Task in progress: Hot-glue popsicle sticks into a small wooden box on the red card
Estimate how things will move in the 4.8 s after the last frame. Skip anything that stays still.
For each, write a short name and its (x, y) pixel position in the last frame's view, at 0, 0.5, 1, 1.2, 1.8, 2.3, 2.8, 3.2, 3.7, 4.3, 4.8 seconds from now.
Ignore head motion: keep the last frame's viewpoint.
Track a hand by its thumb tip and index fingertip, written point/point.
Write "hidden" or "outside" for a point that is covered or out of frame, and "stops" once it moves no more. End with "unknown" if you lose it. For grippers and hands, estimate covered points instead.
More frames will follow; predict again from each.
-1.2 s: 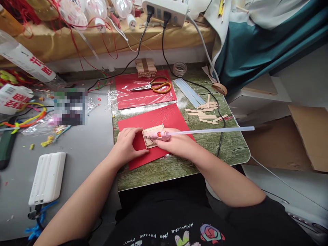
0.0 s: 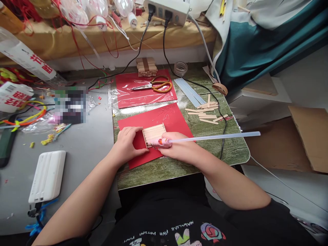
right hand: (159, 148)/(166, 149) (160, 146)/(166, 149) (158, 146)/(162, 148) (157, 145)/(164, 148) (157, 143)/(163, 145) (156, 143)/(162, 145) (155, 144)/(162, 145) (154, 142)/(161, 146) (156, 141)/(155, 147) stops

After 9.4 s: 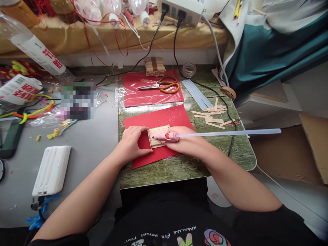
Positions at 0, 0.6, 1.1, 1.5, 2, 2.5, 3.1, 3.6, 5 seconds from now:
pink hot glue pen with long glue stick: (168, 137) (165, 139) (166, 140) (165, 133) (172, 133) (231, 110) (198, 131) (184, 136) (168, 149)
right hand: (163, 141)/(168, 143) (162, 143)/(170, 146) (161, 143)/(171, 146) (160, 138)/(164, 140) (166, 139)/(169, 139) (208, 115)/(204, 104) (189, 136)/(184, 126) (176, 142)/(174, 137) (165, 153)/(172, 155)

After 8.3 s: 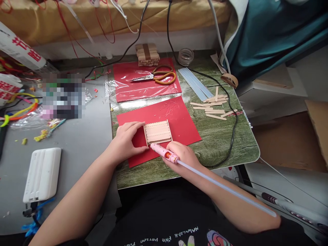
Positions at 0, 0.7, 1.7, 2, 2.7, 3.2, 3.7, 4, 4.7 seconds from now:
right hand: (164, 156)/(170, 156) (162, 154)/(168, 156) (164, 154)/(170, 156) (165, 155)/(171, 157) (163, 158)/(166, 154) (176, 157)/(164, 144) (173, 165)/(167, 145) (180, 165)/(169, 151) (167, 166)/(167, 141)

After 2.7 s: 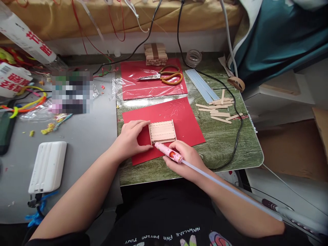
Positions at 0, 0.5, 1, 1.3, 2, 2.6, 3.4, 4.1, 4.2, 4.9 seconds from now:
right hand: (167, 158)/(170, 154) (182, 157)/(169, 143) (179, 165)/(172, 145) (185, 165)/(174, 151) (172, 166)/(173, 141) (170, 157)/(164, 148) (172, 157)/(168, 154) (172, 156)/(172, 157) (173, 156)/(172, 157) (173, 157)/(175, 158)

